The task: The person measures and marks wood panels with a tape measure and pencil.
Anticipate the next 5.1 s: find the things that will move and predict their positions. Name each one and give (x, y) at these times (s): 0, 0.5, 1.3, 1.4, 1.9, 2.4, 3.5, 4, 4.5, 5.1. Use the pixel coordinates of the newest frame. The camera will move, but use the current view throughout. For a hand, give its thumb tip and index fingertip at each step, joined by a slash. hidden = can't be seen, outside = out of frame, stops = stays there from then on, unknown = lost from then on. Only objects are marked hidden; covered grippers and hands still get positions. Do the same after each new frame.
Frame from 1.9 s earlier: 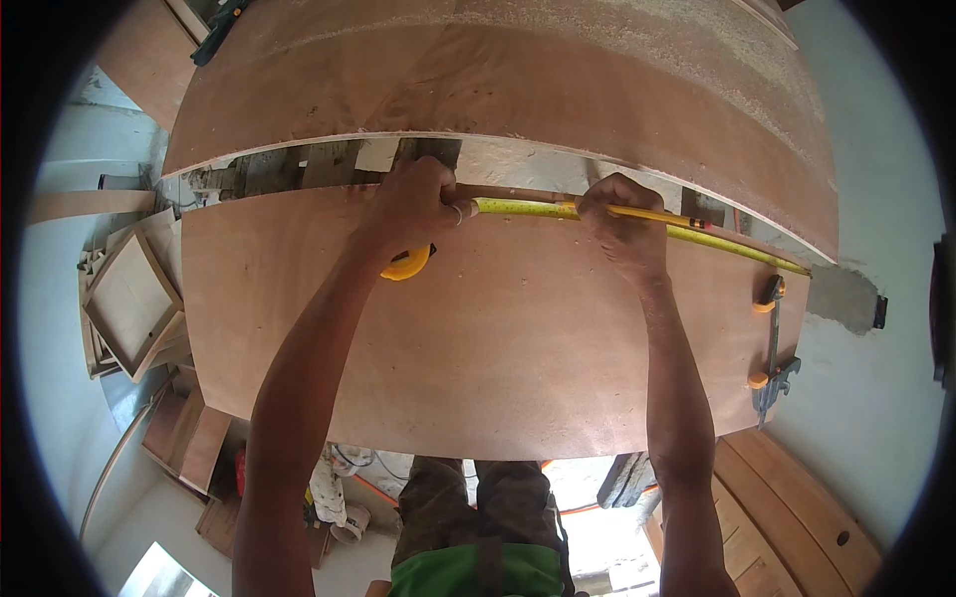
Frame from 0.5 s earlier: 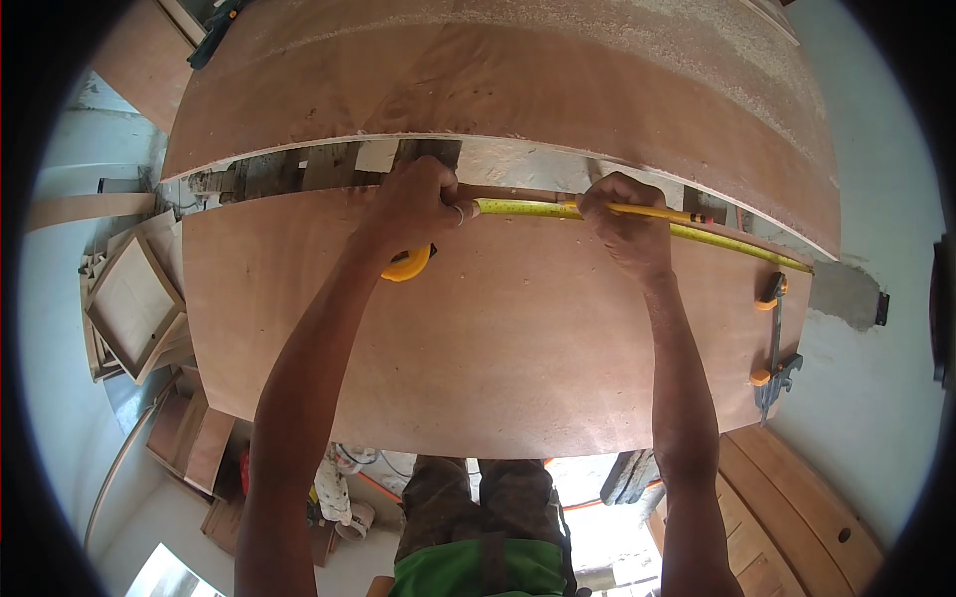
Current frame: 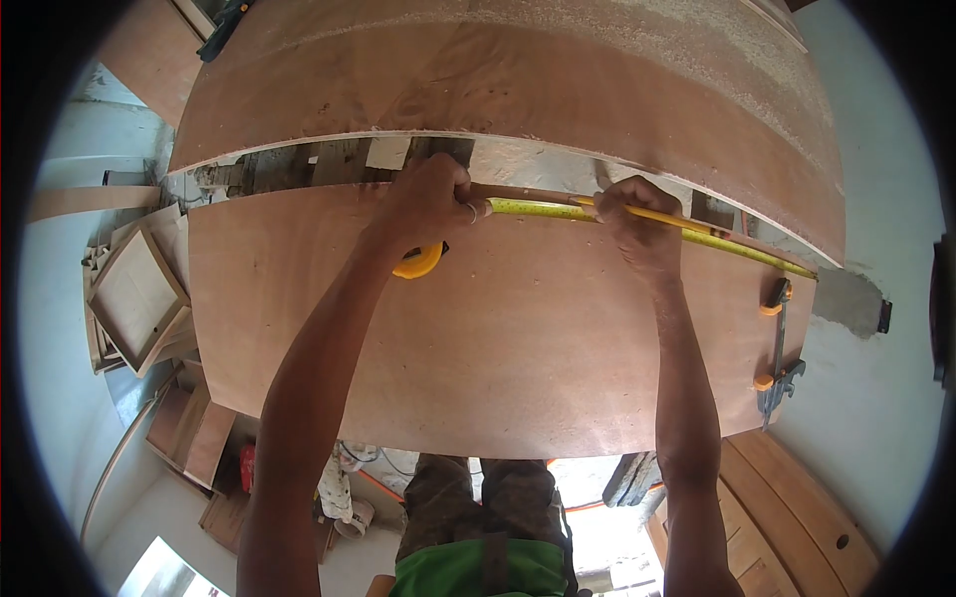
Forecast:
yellow tape measure: (420, 260) (420, 260) (416, 256) (417, 256) (418, 258) (417, 257) (418, 257) (419, 257) (423, 274) (432, 287)
yellow pencil: (651, 215) (656, 219) (653, 222) (654, 221) (651, 225) (650, 226) (652, 227) (652, 237) (646, 527) (588, 567)
left hand: (483, 210)/(453, 212) (481, 209)/(453, 210) (482, 212)/(458, 211) (482, 210)/(458, 210) (480, 207)/(455, 210) (481, 211)/(454, 209) (483, 211)/(457, 211) (481, 207)/(454, 206) (479, 229)/(458, 223) (484, 234)/(460, 226)
right hand: (597, 200)/(604, 205) (605, 196)/(609, 205) (601, 200)/(607, 207) (602, 200)/(608, 207) (602, 199)/(607, 209) (604, 200)/(610, 208) (610, 198)/(615, 207) (618, 200)/(618, 215) (601, 504)/(607, 506) (577, 555)/(580, 557)

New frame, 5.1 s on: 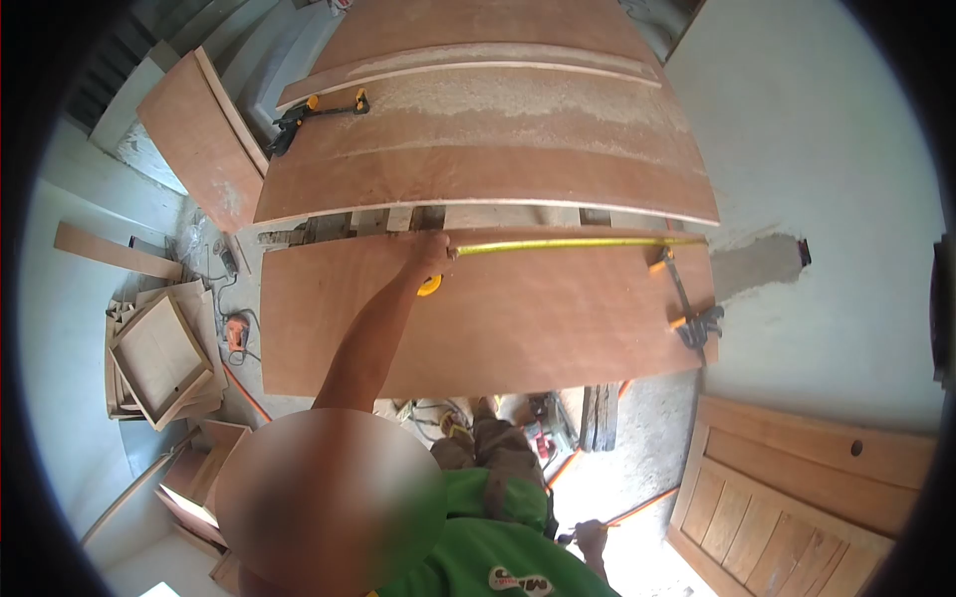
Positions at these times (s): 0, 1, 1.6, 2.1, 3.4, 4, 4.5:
yellow tape measure: (430, 285) (430, 268) (426, 263) stops
yellow pencil: (593, 530) (602, 500) (610, 476) (610, 459) (610, 451) (611, 450) (616, 445)
right hand: (580, 520)/(583, 521) (583, 496)/(585, 499) (588, 474)/(591, 477) (589, 460)/(592, 462) (589, 451)/(592, 454) (588, 450)/(591, 452) (611, 438)/(605, 451)

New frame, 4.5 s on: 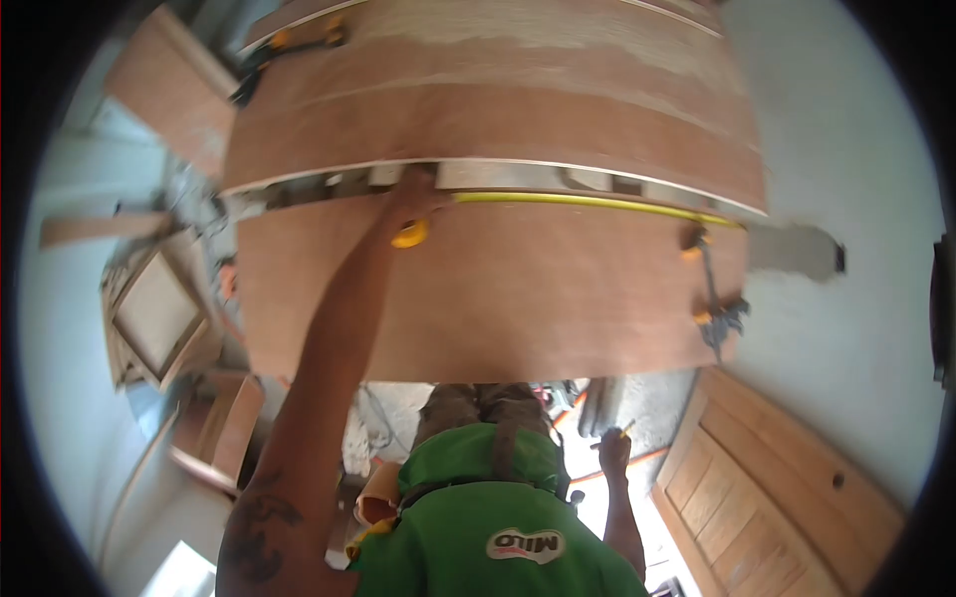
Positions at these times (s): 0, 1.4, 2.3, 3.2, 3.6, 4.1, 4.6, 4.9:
yellow tape measure: (409, 234) (380, 423) (385, 511) (455, 320) (463, 229) (428, 223) (440, 238) (416, 263)
yellow pencil: (614, 436) (668, 361) (615, 430) (695, 414) hidden hidden hidden hidden
black and orange bar clamp: (711, 285) (659, 345) (602, 410) (698, 407) (688, 414) (686, 393) (680, 395) (695, 404)
wide plywood panel: (490, 287) (490, 287) (490, 287) (490, 287) (539, 279) (528, 276) (526, 294) (528, 297)
left hand: (456, 197)/(444, 197) (419, 382)/(425, 395) (360, 485)/(383, 498) (486, 297)/(464, 251) (512, 229)/(478, 194) (486, 212)/(459, 198) (478, 204)/(469, 203) (446, 214)/(437, 206)
right hand: (610, 428)/(602, 439) (636, 392)/(662, 377) (572, 458)/(613, 432) (706, 410)/(679, 403) (695, 427)/(672, 416) (703, 400)/(682, 392) (697, 388)/(685, 393) (705, 403)/(703, 390)

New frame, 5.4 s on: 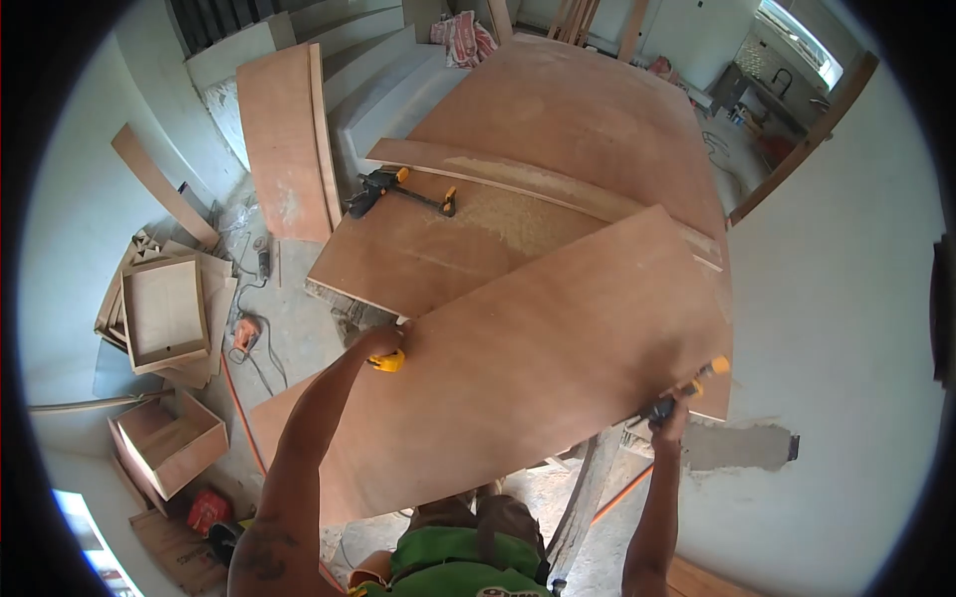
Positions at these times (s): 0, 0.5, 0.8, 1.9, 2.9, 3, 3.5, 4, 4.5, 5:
yellow tape measure: (388, 360) (357, 348) (348, 400) (640, 291) (485, 196) stops
yellow pencil: hidden hidden hidden (700, 315) (610, 197) (606, 175) (607, 152) (558, 289) (554, 281) (552, 277)
black and orange bar clamp: (680, 394) (640, 337) (668, 369) (693, 306) (685, 293) stops
wide plywood panel: (505, 369) (462, 354) (465, 355) (518, 274) (518, 274) (518, 274) (461, 363) (408, 390) (449, 418) (456, 410)
long narrow plywood strip: (553, 184) (553, 184) (553, 184) (553, 184) (538, 195) (541, 184) (576, 166) (518, 259) (527, 259) (529, 259)
left hand: (410, 323)/(401, 329) (372, 319)/(355, 333) (331, 356)/(340, 375) (648, 303)/(636, 271) (455, 246)/(434, 228) (397, 311)/(374, 304) (342, 501)/(371, 496) (348, 518)/(361, 510) (427, 567)/(434, 552) outside/(353, 596)
right hand: (677, 388)/(668, 394) (651, 315)/(635, 332) (649, 357)/(659, 372) (702, 344)/(706, 316) (616, 220)/(606, 187) (622, 200)/(610, 164) (621, 191)/(609, 159) (545, 328)/(557, 290) (540, 324)/(565, 279) (542, 320)/(570, 276)

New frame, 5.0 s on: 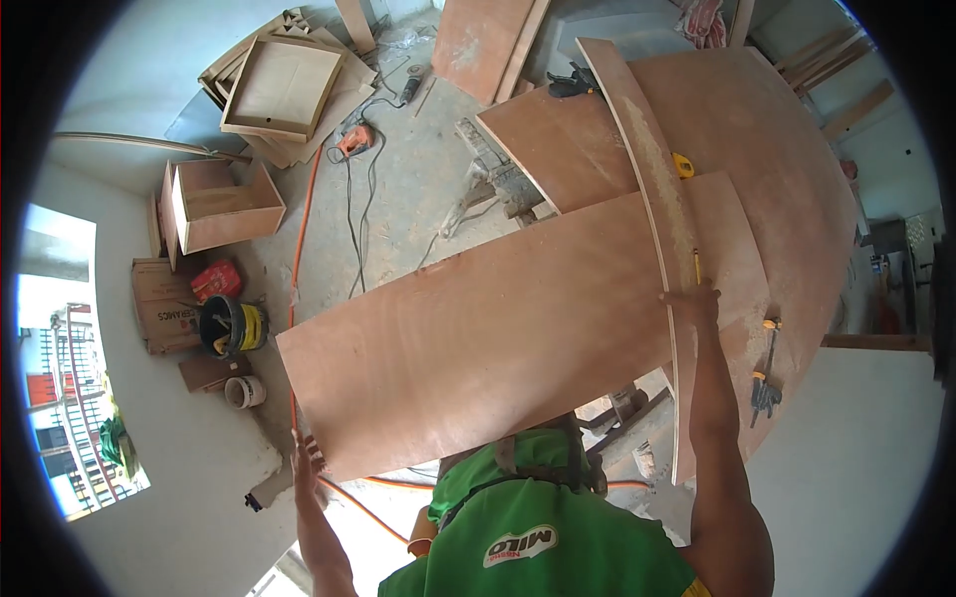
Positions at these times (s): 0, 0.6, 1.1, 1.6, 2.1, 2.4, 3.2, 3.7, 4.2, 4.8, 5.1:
yellow pencil: (698, 269) (697, 263) (695, 262) (696, 261) (699, 267) (698, 270) (676, 280) (659, 267) (735, 286) (835, 479) hidden
wide plywood panel: (538, 321) (535, 331) (536, 332) (534, 330) (528, 327) (532, 325) (532, 324) (543, 307) (556, 312) (554, 327) (545, 334)
long narrow plywood strip: (678, 239) (667, 223) (664, 222) (668, 225) (671, 233) (673, 231) (646, 256) (627, 239) (639, 262) stops
left hand: (295, 429)/(314, 435) (328, 428)/(336, 448) (332, 429)/(340, 446) (333, 428)/(340, 445) (327, 407)/(327, 410) (325, 404)/(322, 411) (330, 424)/(327, 433) (361, 417)/(365, 431) (347, 407)/(365, 417) (355, 381)/(359, 375) (353, 388)/(359, 380)
right hand: (667, 297)/(710, 279) (665, 294)/(708, 272) (665, 293)/(706, 271) (666, 292)/(709, 270) (665, 296)/(709, 280) (666, 297)/(709, 281) (644, 322)/(669, 296) (634, 311)/(672, 270) (728, 302)/(730, 301) (826, 518)/(840, 486) outside

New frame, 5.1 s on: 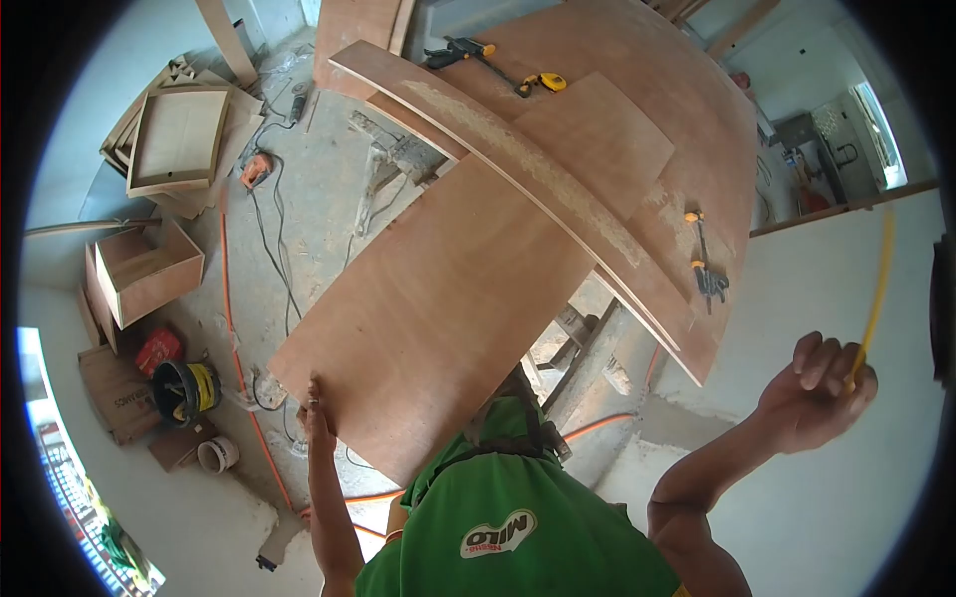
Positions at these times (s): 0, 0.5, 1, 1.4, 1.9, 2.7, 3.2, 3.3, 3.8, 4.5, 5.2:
yellow pencil: (878, 296) (826, 539) (786, 559) (802, 552) hidden hidden hidden hidden hidden hidden hidden
wide plywood panel: (478, 269) (478, 268) (480, 266) (477, 263) (478, 261) (485, 252) (485, 242) (481, 241) (443, 275) (384, 367) (361, 397)
long narrow plywood strip: (542, 179) (542, 179) (542, 179) (542, 179) (542, 179) (542, 179) (548, 173) (542, 172) (494, 225) (399, 324) (374, 329)
left hand: (312, 383)/(317, 378) (334, 406)/(338, 400) (340, 405)/(344, 400) (337, 399)/(337, 400) (329, 398)/(329, 396) (325, 393)/(328, 394) (305, 389)/(314, 398) (303, 379)/(315, 393) (226, 368)/(240, 381) (181, 404)/(195, 410) (149, 394)/(160, 398)
right hand: (855, 408)/(866, 364) (813, 507)/(798, 507) (752, 520)/(785, 576) unknown

